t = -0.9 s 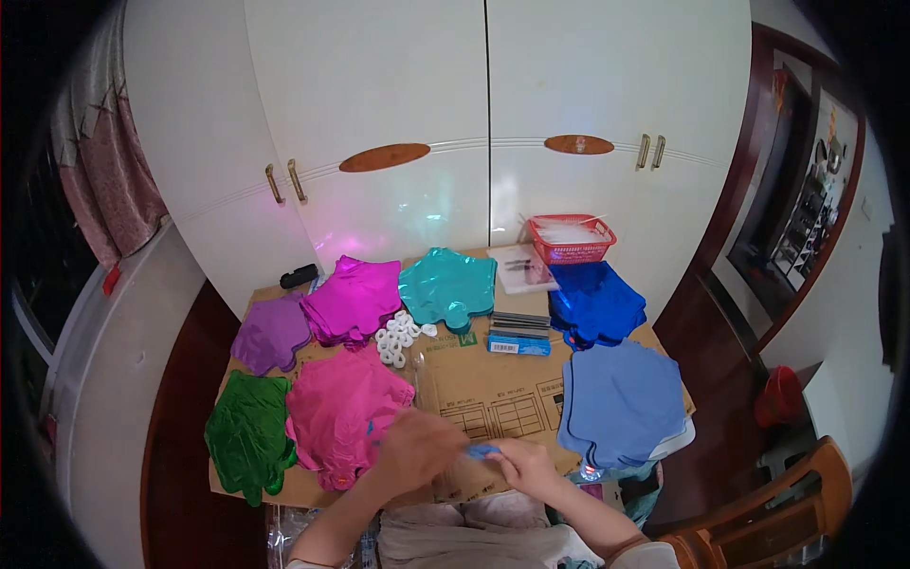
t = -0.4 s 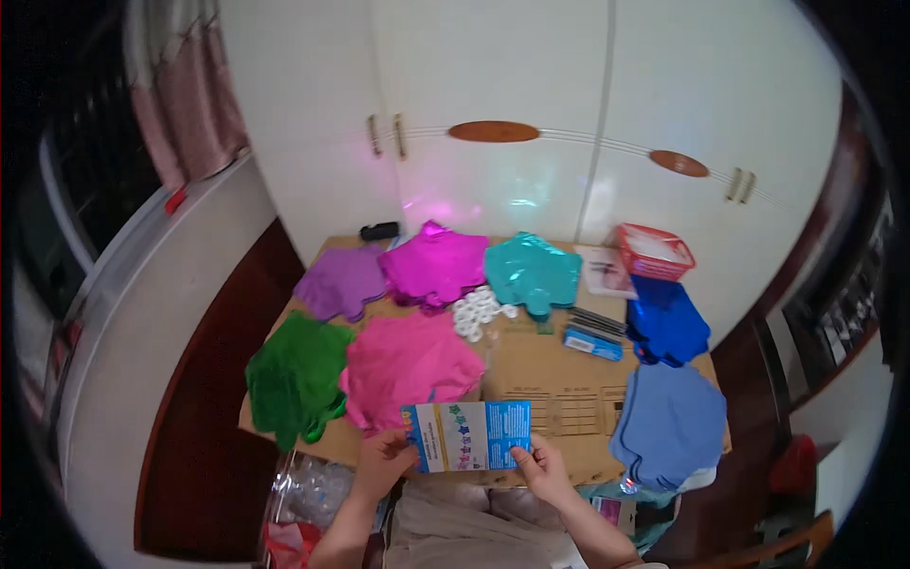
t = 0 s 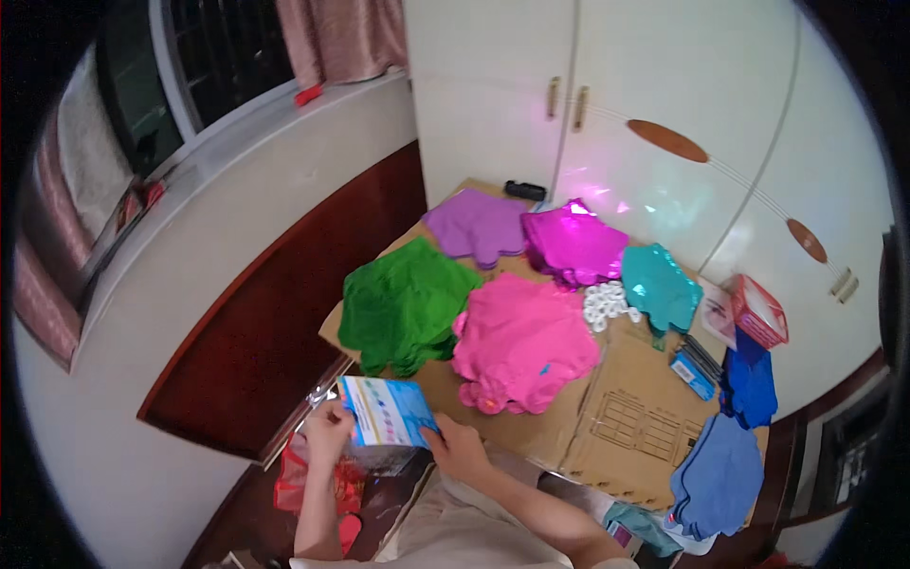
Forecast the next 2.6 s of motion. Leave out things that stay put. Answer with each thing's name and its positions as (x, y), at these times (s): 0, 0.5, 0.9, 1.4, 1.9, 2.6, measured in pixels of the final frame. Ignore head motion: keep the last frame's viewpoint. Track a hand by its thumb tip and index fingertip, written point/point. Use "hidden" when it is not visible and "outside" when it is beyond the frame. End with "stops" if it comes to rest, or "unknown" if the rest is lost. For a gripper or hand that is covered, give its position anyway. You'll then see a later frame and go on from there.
blue printed cardboard packaging card: (387, 413) (342, 405) (340, 402) (326, 402) (399, 413) (666, 418)
left hand: (344, 413)/(346, 410) (324, 413)/(321, 406) (319, 410)/(317, 401) (299, 406)/(308, 401) (347, 416)/(331, 370) (619, 438)/(639, 426)
right hand: (426, 430)/(428, 419) (363, 409)/(369, 406) (362, 407)/(367, 404) (352, 406)/(356, 409) (437, 443)/(433, 424) (646, 459)/(663, 431)

